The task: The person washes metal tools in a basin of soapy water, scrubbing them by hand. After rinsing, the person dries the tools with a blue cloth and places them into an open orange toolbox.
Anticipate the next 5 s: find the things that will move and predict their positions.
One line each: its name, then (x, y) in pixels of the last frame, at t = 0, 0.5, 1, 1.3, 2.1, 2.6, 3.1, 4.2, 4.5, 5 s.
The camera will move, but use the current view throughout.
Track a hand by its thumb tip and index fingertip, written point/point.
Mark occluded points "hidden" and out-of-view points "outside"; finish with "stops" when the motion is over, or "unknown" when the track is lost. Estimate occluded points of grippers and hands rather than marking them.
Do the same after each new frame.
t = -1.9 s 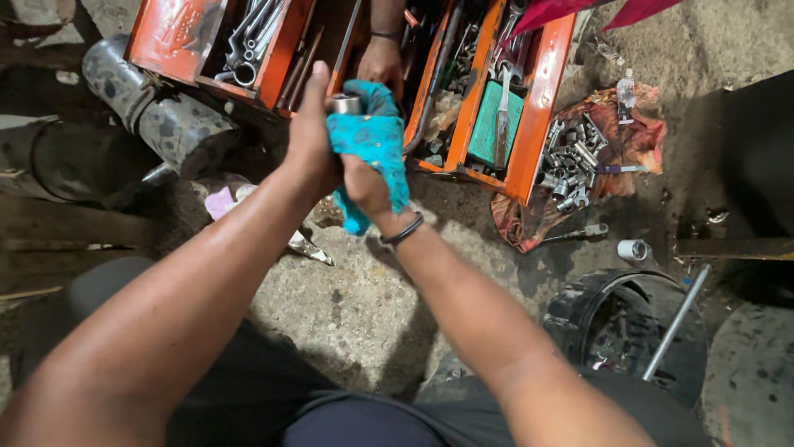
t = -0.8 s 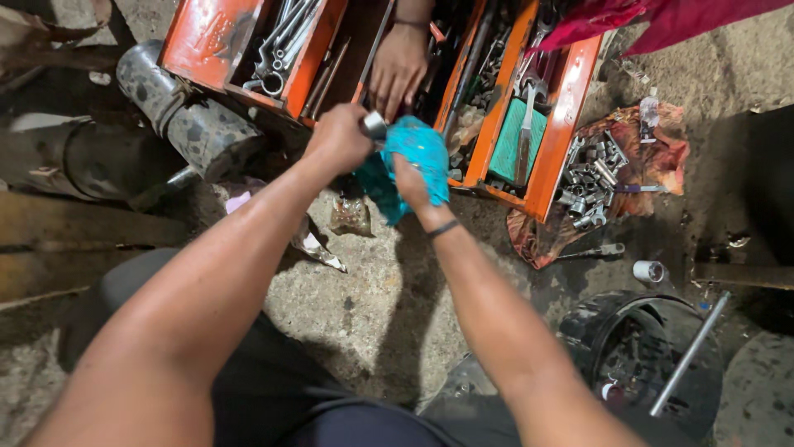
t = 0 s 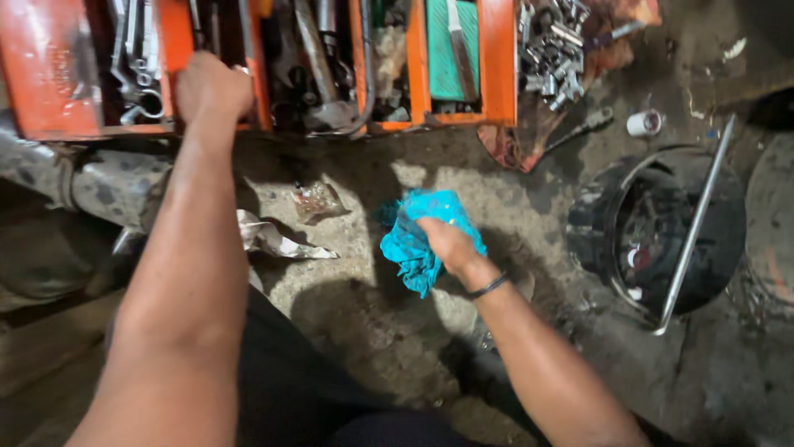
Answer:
blue cloth: (424, 236) (611, 101) (566, 77) (561, 81) (349, 153) (341, 149) (331, 187) (336, 131) (322, 115) (321, 149)
chrome socket: hidden hidden hidden hidden (340, 89) (334, 98) (329, 106) hidden hidden hidden
left hand: (240, 67)/(214, 74) (398, 102)/(393, 75) (452, 126)/(450, 100) (464, 138)/(465, 118) (302, 47)/(338, 81) (323, 52)/(329, 90) (320, 72)/(324, 96) (305, 59)/(333, 90) (307, 59)/(322, 97) (289, 60)/(299, 91)
right hand: (411, 215)/(413, 230) (642, 45)/(626, 49) (527, 83)/(527, 88) (553, 71)/(564, 66) (383, 110)/(372, 91) (334, 154)/(320, 125) (332, 124)/(326, 132) (304, 143)/(291, 99) (304, 128)/(292, 100) (292, 183)/(282, 164)

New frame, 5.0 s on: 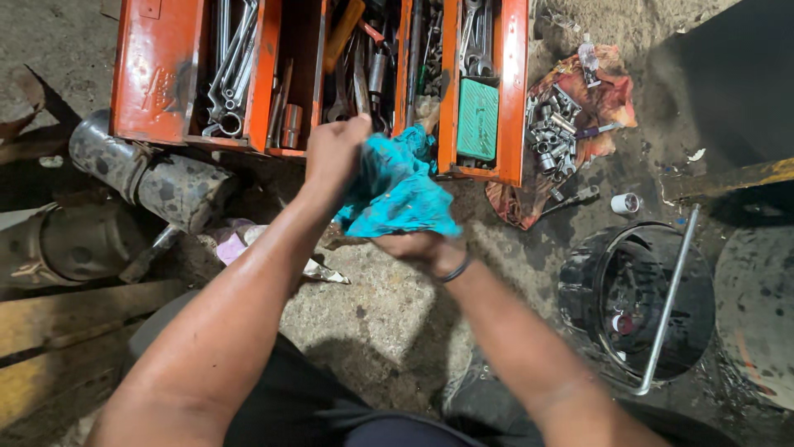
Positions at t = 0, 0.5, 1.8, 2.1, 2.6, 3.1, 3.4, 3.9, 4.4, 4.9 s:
blue cloth: (397, 189) (400, 187) (388, 222) (419, 201) (383, 211) (417, 165) (430, 227) (384, 189) (424, 209) (390, 187)
chrome socket: hidden hidden (403, 153) (415, 177) (377, 137) (417, 134) (443, 132) (419, 137) (394, 142) (368, 147)
left hand: (363, 115)/(363, 139) (362, 115)/(363, 145) (436, 167)/(415, 125) (437, 210)/(425, 137) (406, 158)/(403, 139) (397, 177)/(400, 138) (446, 229)/(418, 129) (400, 142)/(397, 122) (425, 186)/(424, 134) (368, 138)/(393, 126)
right hand: (368, 214)/(362, 197) (374, 202)/(377, 202) (418, 161)/(389, 155) (426, 167)/(410, 157) (392, 177)/(382, 162) (398, 168)/(400, 168) (452, 132)/(436, 127) (389, 171)/(378, 144) (435, 147)/(406, 139) (387, 172)/(378, 155)

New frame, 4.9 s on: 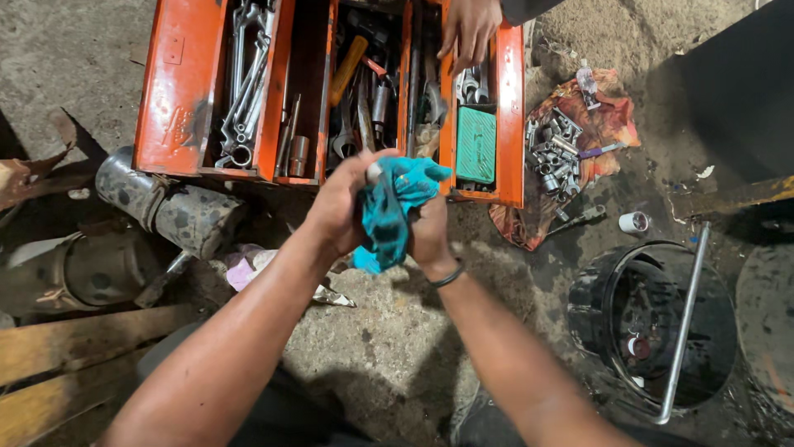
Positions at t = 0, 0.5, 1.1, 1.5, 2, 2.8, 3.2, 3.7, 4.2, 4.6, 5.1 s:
blue cloth: (395, 209) (397, 211) (383, 220) (360, 242) (368, 235) (406, 191) (389, 189) (400, 180) (428, 201) (397, 149) (374, 153)
chrome socket: (375, 173) (352, 181) (359, 186) (363, 190) (360, 181) (356, 150) (378, 146) (374, 155) (371, 162) (348, 127) (319, 83)
left hand: (374, 164)/(397, 153) (351, 155)/(365, 151) (372, 193)/(396, 161) (370, 169)/(371, 179) (358, 148)/(365, 159) (338, 114)/(357, 161) (383, 128)/(384, 142) (381, 119)/(386, 134) (363, 145)/(365, 156) (395, 120)/(393, 111) (335, 86)/(326, 79)
right hand: (391, 194)/(383, 179) (427, 167)/(399, 169) (376, 211)/(372, 205) (364, 232)/(352, 209) (380, 229)/(361, 199) (394, 187)/(384, 162) (406, 155)/(389, 154) (404, 167)/(395, 149) (431, 203)/(420, 201) (388, 111)/(383, 92) (372, 142)/(376, 124)

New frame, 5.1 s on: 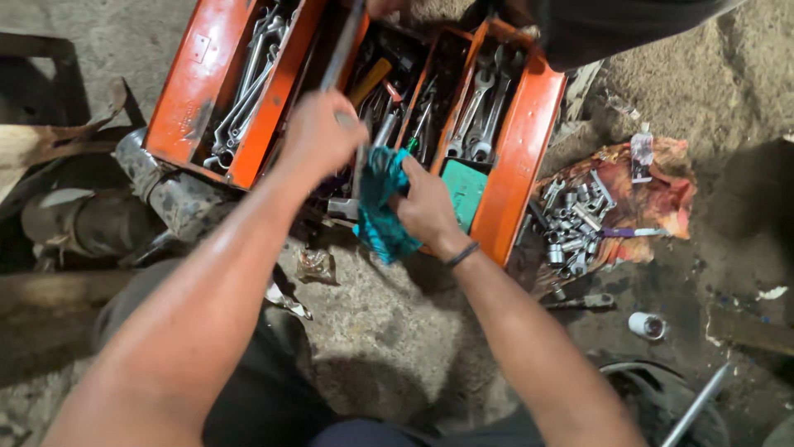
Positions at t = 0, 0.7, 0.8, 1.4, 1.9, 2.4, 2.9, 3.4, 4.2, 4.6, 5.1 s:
blue cloth: (385, 205) (381, 204) (377, 202) (373, 190) (385, 192) (348, 185) (326, 180) (336, 174) (340, 183) (339, 175) (324, 198)
chrome socket: (344, 119) (316, 37) (333, 36) (334, 33) (336, 29) (345, 24) (354, 20) hidden hidden hidden hidden
metal toolbox handle: (341, 52) (341, 52) (341, 52) (341, 52) (341, 52) (341, 52) (361, 50) (381, 42) (392, 46) (390, 36) (359, 56)
left hand: (361, 125)/(351, 117) (326, 27)/(325, 23) (343, 31)/(338, 28) (342, 33)/(337, 55) outside/(343, 21) (359, 11)/(370, 40) (364, 19)/(353, 7) outside/(360, 12) (387, 15)/(366, 18) (382, 7)/(361, 15) (305, 32)/(312, 36)
right hand: (385, 193)/(395, 173) (389, 205)/(401, 197) (384, 203)/(396, 194) (377, 195)/(388, 187) (390, 197)/(401, 192) (331, 188)/(341, 174) (307, 181)/(315, 177) (326, 176)/(329, 170) (320, 178)/(329, 181) (318, 166)/(325, 174) (318, 197)/(330, 192)

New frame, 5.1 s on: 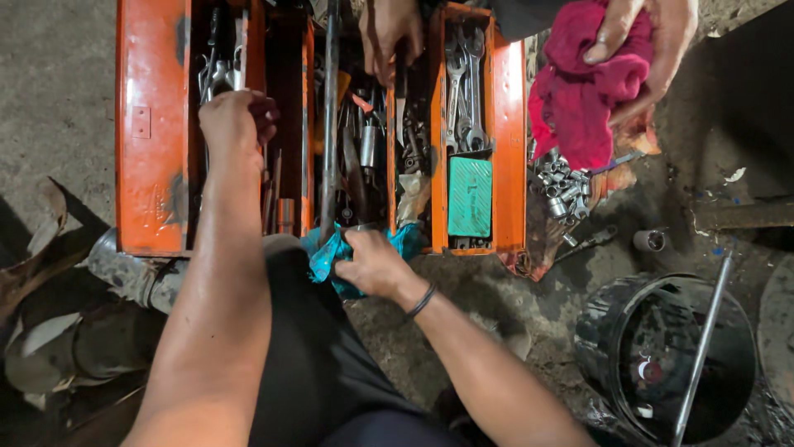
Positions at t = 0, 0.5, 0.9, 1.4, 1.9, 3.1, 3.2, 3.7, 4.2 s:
blue cloth: (341, 258) (399, 226) (431, 198) (463, 215) (478, 224) (428, 189) (454, 200) (412, 164) (379, 190)
chrome socket: (557, 209) (557, 209) (557, 209) (557, 199) (556, 190) (482, 203) (484, 200) (429, 169) (375, 149)
metal toolbox handle: (330, 112) (276, 148) stops
left hand: (248, 94)/(258, 95) (261, 96)/(270, 107) (421, 151)/(440, 176) (454, 175)/(472, 171) (462, 204)/(483, 209) (448, 172)/(471, 187) (460, 191)/(479, 192) (396, 124)/(443, 140) (357, 123)/(382, 131)
right hand: (336, 261)/(343, 249) (421, 195)/(413, 197) (437, 184)/(431, 180) (544, 166)/(550, 159) (549, 195)/(567, 193) (516, 191)/(475, 230) (509, 187)/(469, 217) (421, 226)/(433, 199) (428, 214)/(416, 212)

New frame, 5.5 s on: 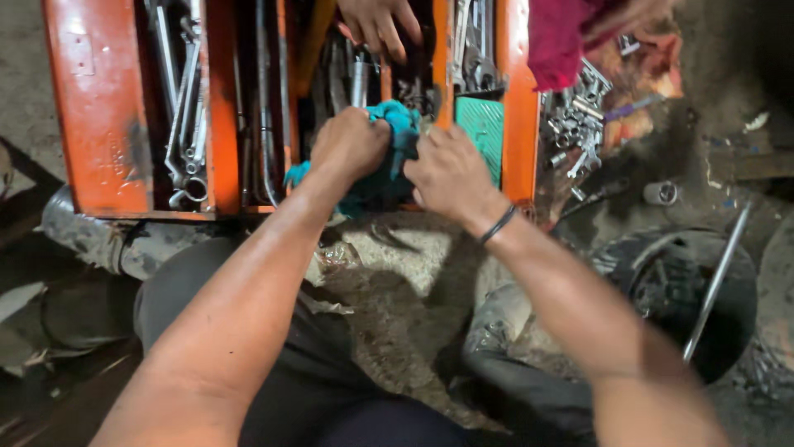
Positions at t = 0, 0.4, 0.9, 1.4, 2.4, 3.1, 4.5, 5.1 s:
blue cloth: (378, 155) (370, 154) (356, 119) (359, 128) (355, 154) (354, 153) (375, 106) (363, 125)
chrome socket: hidden (361, 118) (350, 87) hidden hidden hidden hidden (387, 103)
left hand: (380, 120)/(369, 128) (357, 94)/(370, 95) (311, 71)/(340, 67) (358, 97)/(371, 91) (351, 116)/(343, 120) (351, 103)/(352, 111) (377, 99)/(388, 101) (361, 79)/(372, 82)
right hand: (417, 159)/(427, 159) (402, 158)/(367, 141) (423, 103)/(405, 92) (363, 171)/(347, 157) (381, 152)/(376, 136) (383, 145)/(382, 128) (390, 146)/(383, 138) (397, 128)/(409, 72)

